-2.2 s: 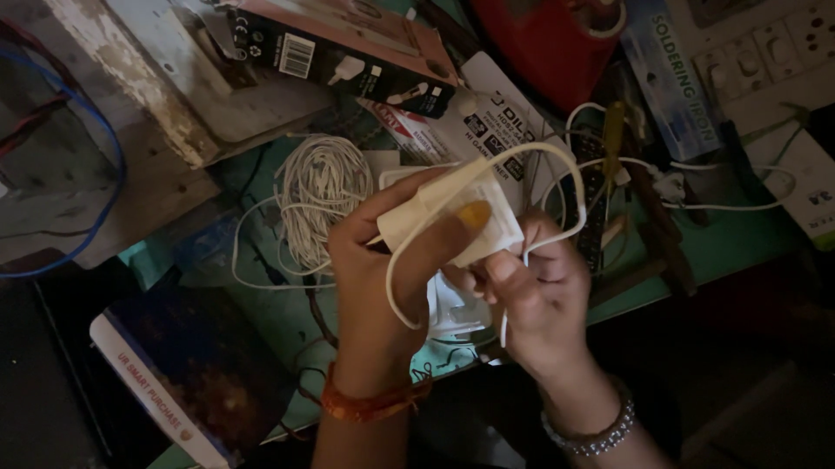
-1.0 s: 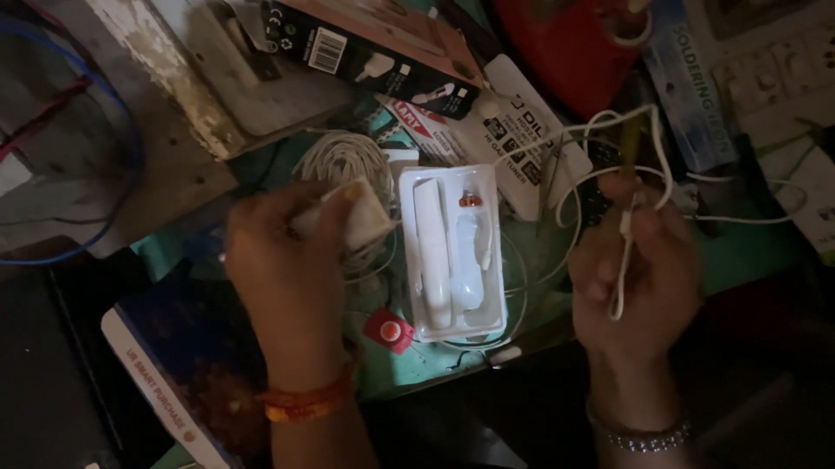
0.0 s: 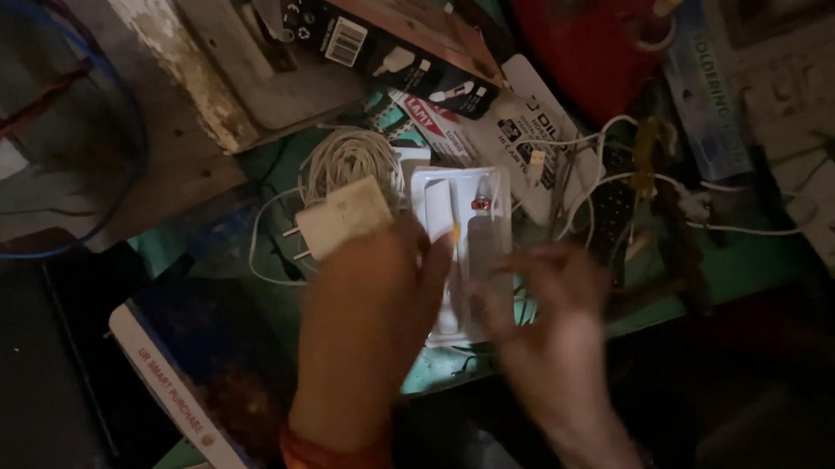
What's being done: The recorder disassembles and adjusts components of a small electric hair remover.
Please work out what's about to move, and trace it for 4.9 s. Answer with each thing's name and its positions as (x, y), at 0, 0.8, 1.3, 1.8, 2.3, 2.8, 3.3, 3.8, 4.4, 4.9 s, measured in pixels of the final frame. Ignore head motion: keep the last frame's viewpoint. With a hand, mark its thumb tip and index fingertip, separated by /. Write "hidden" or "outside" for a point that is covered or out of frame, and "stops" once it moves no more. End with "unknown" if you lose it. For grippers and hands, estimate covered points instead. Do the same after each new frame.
white and red hair remover body: (444, 261) (443, 272) (453, 272) (559, 275) (554, 343) (568, 353) (582, 353) (517, 347) (591, 345) (602, 330)
white hair remover cap: (437, 203) (436, 210) (442, 212) (477, 212) (517, 229) (485, 204) (466, 250) (427, 238) (372, 241) (412, 272)
red trimmer head: hidden hidden hidden hidden hidden hidden (542, 274) (526, 249) (494, 264) (467, 277)
left hand: (445, 242)/(421, 260) (414, 295)/(403, 303) (420, 300)/(407, 304) (442, 267)/(415, 313) (549, 249)/(547, 245) (522, 215)/(546, 212) (536, 269)/(497, 267) (519, 285)/(467, 253) (446, 252)/(469, 235) (486, 293)/(504, 261)
right hand: (479, 294)/(498, 264) (438, 333)/(459, 295) (428, 323)/(468, 310) (618, 306)/(607, 296) (550, 288)/(494, 294) (611, 272)/(491, 293) (591, 279)/(498, 298) (492, 375)/(451, 304) (494, 346)/(511, 308) (515, 339)/(524, 282)

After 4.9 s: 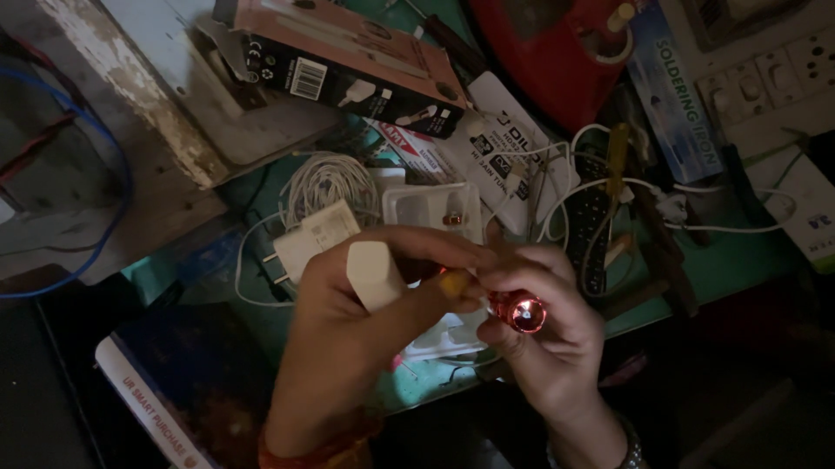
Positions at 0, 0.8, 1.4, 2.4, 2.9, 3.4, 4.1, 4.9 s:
white and red hair remover body: (515, 309) (510, 300) (516, 275) (508, 266) (508, 275) (516, 268) (519, 245) (521, 244)
white hair remover cap: (374, 274) (384, 282) (467, 296) (481, 300) (478, 305) (462, 303) (476, 284) (478, 285)
left hand: (447, 289)/(461, 258) (445, 299)/(461, 283) (491, 314)/(479, 245) (511, 310)/(476, 274) (495, 319)/(483, 271) (514, 306)/(461, 286) (507, 294)/(472, 248) (507, 291)/(472, 248)
right hand: (485, 333)/(493, 278) (467, 319)/(486, 261) (492, 302)/(518, 226) (545, 280)/(520, 221) (541, 280)/(509, 253) (578, 256)/(543, 217) (535, 246)/(544, 185) (534, 250)/(544, 185)

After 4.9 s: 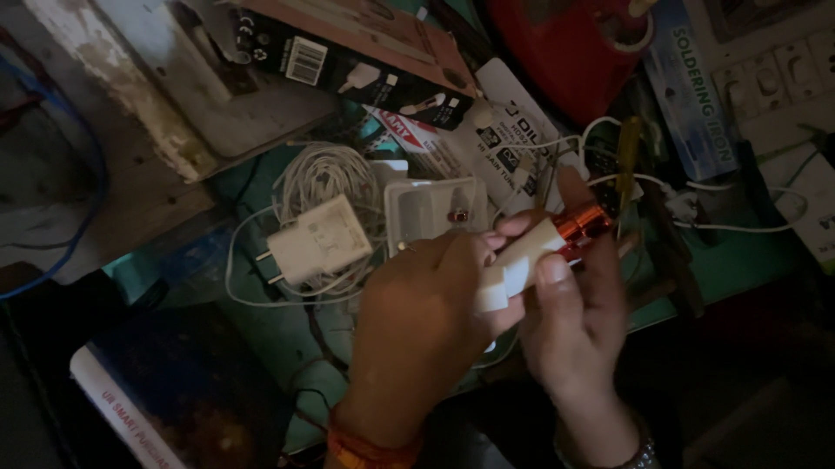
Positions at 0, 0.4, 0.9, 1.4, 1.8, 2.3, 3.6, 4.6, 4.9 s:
white and red hair remover body: (538, 248) (539, 245) (544, 246) (544, 248) (542, 254) (543, 267) (543, 290) stops
left hand: (521, 297)/(485, 251) (529, 302)/(491, 247) (530, 305)/(500, 245) (524, 307)/(496, 251) (517, 308)/(493, 255) (511, 310)/(496, 250) (526, 312)/(493, 264) (528, 316)/(495, 260) (510, 323)/(488, 265)
right hand: (552, 255)/(562, 183) (557, 251)/(551, 191) (566, 248)/(552, 198) (573, 256)/(561, 197) (571, 266)/(551, 207) (557, 291)/(559, 218) (559, 321)/(556, 249) (554, 327)/(558, 248) (560, 315)/(555, 236)

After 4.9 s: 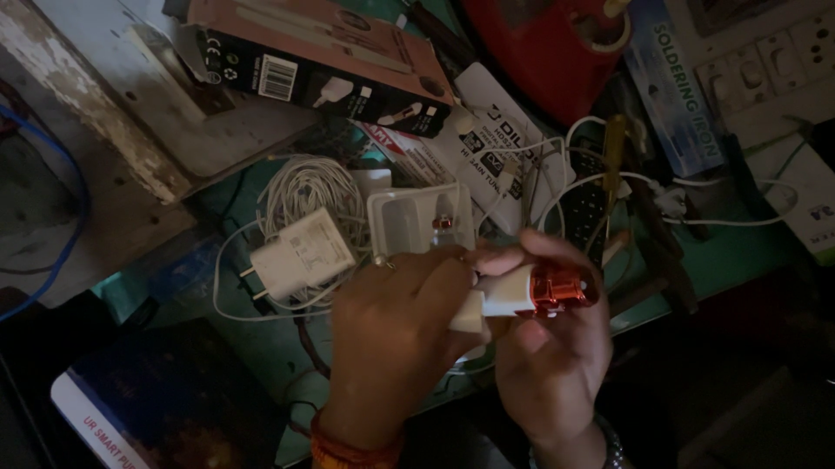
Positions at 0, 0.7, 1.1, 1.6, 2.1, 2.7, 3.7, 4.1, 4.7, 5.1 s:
white and red hair remover body: (522, 290) (512, 277) (524, 290) (535, 299) (517, 286) (408, 217) (441, 216) (442, 214) (457, 211) (469, 217)
white hair remover cap: (467, 311) (461, 314) (471, 325) (479, 336) (476, 329) (385, 283) (410, 279) (414, 279) (428, 275) (435, 270)
metal tweezers: (530, 191) (530, 191) (530, 191) (530, 191) (530, 191) (530, 191) (546, 188) (553, 188) (576, 167) (575, 159)
left hand: (491, 328)/(466, 271) (515, 313)/(467, 272) (522, 341)/(475, 325) (530, 361)/(482, 363) (525, 341)/(474, 328) (451, 248)/(442, 247) (471, 256)/(448, 252) (475, 257)/(449, 260) (488, 260)/(454, 254) (466, 268)/(445, 215)
right hand: (536, 319)/(532, 239) (577, 280)/(534, 221) (591, 280)/(535, 240) (603, 273)/(529, 251) (563, 259)/(515, 243) (567, 243)/(570, 243) (535, 226)/(552, 212) (535, 212)/(560, 204) (576, 175)/(583, 173) (589, 172)/(584, 163)

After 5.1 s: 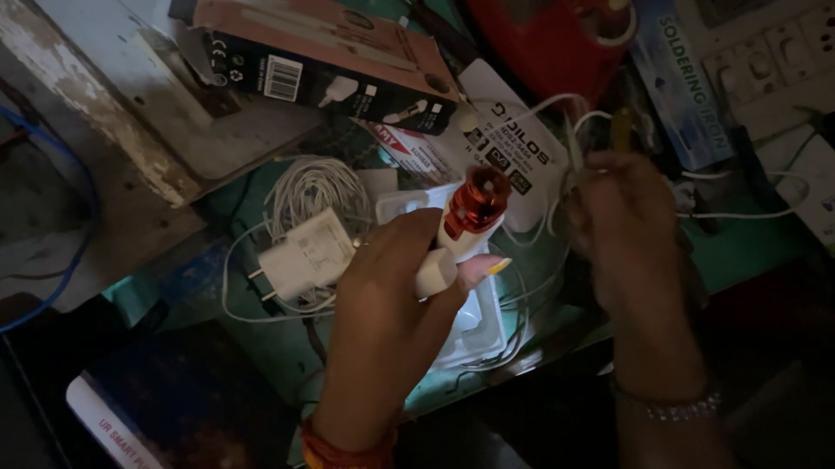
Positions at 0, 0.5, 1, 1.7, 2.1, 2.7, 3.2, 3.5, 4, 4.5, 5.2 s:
white and red hair remover body: (470, 219) (492, 257) (477, 259) (479, 253) stops
metal tweezers: (577, 159) (654, 224) (758, 310) (702, 281) (695, 302) (686, 338) (675, 336) (675, 332) (669, 326) (654, 319) (665, 314)
left hand: (467, 270)/(445, 218) (466, 272)/(472, 211) (457, 264)/(455, 207) (452, 263)/(456, 205) (447, 260)/(456, 199) (441, 267)/(453, 202) (441, 265)/(451, 204) (445, 264)/(452, 205) (447, 269)/(452, 206) (438, 267)/(450, 205) (436, 271)/(450, 206)
right hand: (592, 171)/(587, 163) (716, 289)/(700, 240) (747, 304)/(699, 294) (726, 254)/(683, 201) (712, 318)/(697, 293) (625, 338)/(632, 301) (612, 325)/(619, 295) (616, 324)/(621, 290) (607, 312)/(611, 290) (604, 310)/(606, 288) (606, 306)/(604, 285)

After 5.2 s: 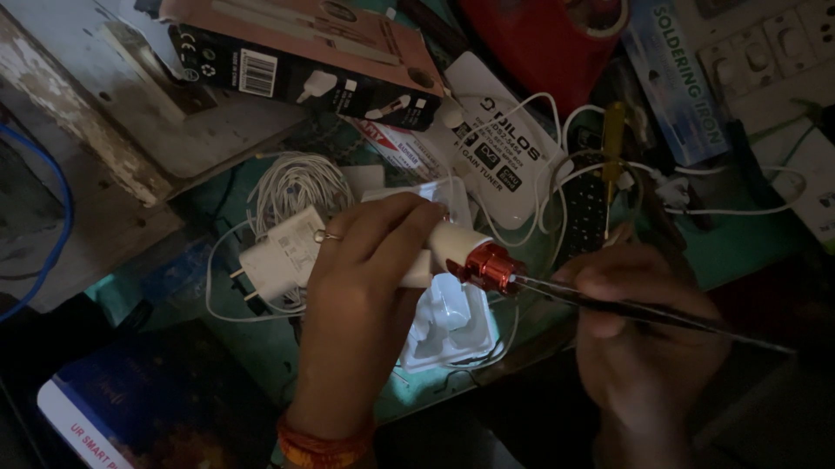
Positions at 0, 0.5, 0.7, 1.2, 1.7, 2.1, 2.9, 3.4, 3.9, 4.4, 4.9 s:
white and red hair remover body: (466, 251) (464, 251) (464, 252) (467, 252) (467, 252) (467, 252) (468, 253) (472, 254) (474, 256) stops
metal tweezers: (652, 315) (640, 327) (642, 331) (653, 328) (663, 327) (651, 327) (651, 332) (655, 334) (655, 337) (654, 274) (654, 235)
right hand: (595, 307)/(593, 285) (582, 310)/(585, 295) (576, 316)/(585, 295) (599, 314)/(599, 288) (591, 307)/(598, 287) (594, 310)/(597, 288) (607, 317)/(606, 299) (600, 312)/(602, 293) (597, 319)/(603, 304) (666, 234)/(650, 237) (603, 222)/(619, 204)

